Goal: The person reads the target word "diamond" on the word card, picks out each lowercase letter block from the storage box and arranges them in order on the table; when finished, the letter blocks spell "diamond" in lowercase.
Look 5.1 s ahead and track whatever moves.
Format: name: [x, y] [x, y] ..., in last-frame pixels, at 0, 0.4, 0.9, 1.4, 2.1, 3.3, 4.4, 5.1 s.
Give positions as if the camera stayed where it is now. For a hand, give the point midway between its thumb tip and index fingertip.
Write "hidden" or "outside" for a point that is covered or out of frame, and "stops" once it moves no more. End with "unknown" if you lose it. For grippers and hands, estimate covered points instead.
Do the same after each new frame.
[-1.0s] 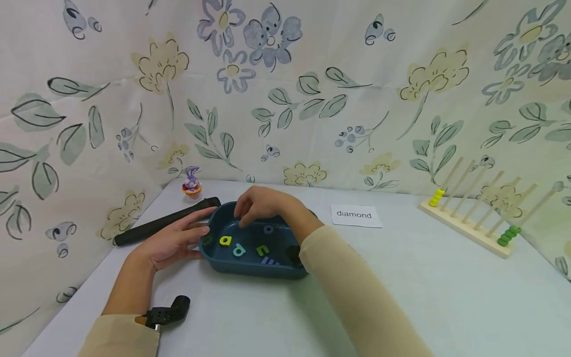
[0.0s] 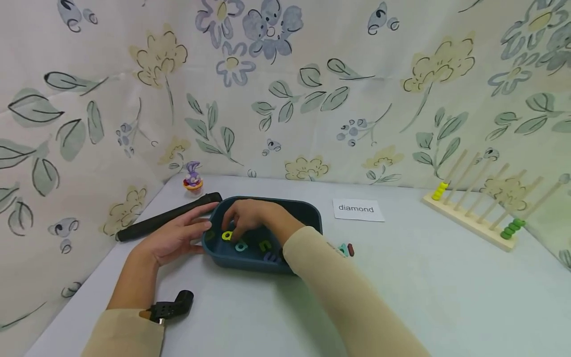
yellow letter a block: [227, 236] [227, 236] [228, 235] [227, 234] [227, 219] [238, 211] [251, 197] [275, 192]
right hand: [225, 237] [225, 239] [227, 237] [227, 236] [229, 221] [240, 212] [251, 198] [276, 193]

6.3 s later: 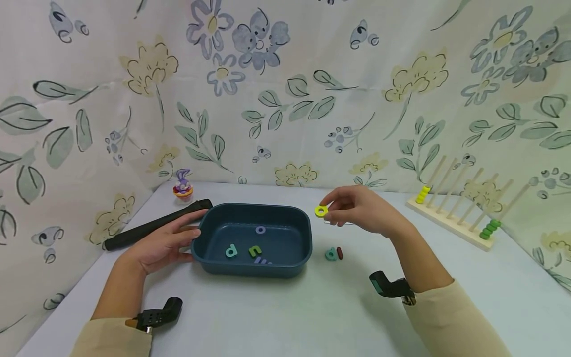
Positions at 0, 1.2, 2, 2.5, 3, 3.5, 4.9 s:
yellow letter a block: [321, 211] [350, 232] [351, 250] [350, 254] stops
right hand: [323, 214] [351, 236] [355, 254] [352, 257] [352, 257] [352, 249] [306, 207]

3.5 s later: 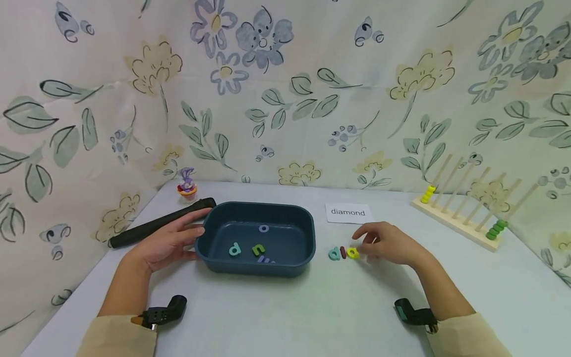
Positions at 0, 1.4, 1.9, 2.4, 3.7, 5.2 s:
right hand: [356, 249] [309, 206] [281, 207] [263, 214] [256, 252] [257, 261]

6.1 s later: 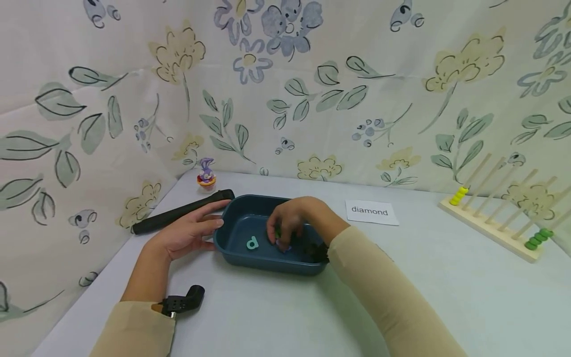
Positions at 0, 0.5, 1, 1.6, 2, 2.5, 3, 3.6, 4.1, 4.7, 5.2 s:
purple letter m block: [285, 247] [284, 245] [279, 241] [275, 240] [282, 226] [284, 210] [291, 206] [301, 197] [314, 197] [337, 203] [353, 210]
right hand: [277, 248] [283, 248] [278, 246] [276, 242] [283, 228] [282, 214] [289, 209] [300, 200] [313, 200] [335, 208] [351, 216]

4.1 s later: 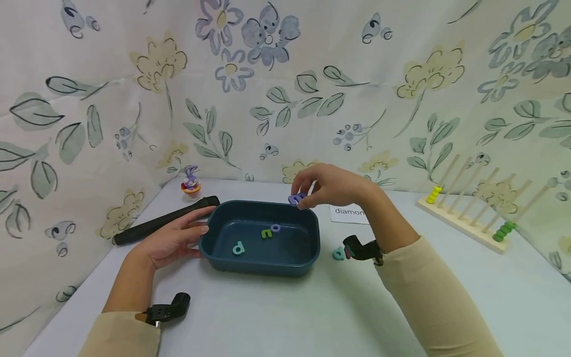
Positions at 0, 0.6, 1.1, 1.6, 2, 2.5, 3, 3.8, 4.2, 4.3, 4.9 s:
purple letter m block: [296, 199] [319, 204] [335, 211] [350, 221] [362, 227] [373, 240] [377, 248] [374, 252] stops
right hand: [295, 202] [317, 209] [332, 216] [348, 225] [359, 232] [370, 246] [374, 254] [371, 257] [369, 257] [370, 257] [368, 243]

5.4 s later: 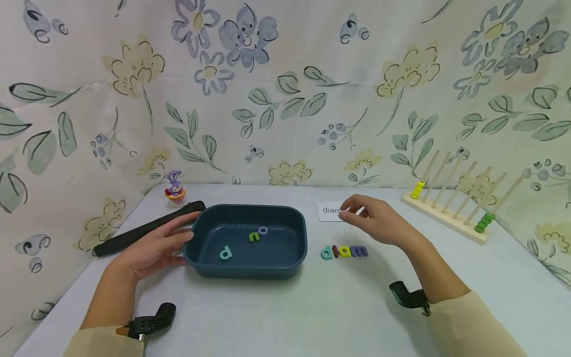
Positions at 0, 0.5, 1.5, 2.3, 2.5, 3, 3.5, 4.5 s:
purple letter o block: [262, 230] [262, 230] [262, 230] [262, 230] [262, 230] [262, 230] [262, 230] [254, 239]
right hand: [340, 217] [325, 204] [296, 199] [266, 200] [262, 204] [258, 219] [261, 232] [255, 242]

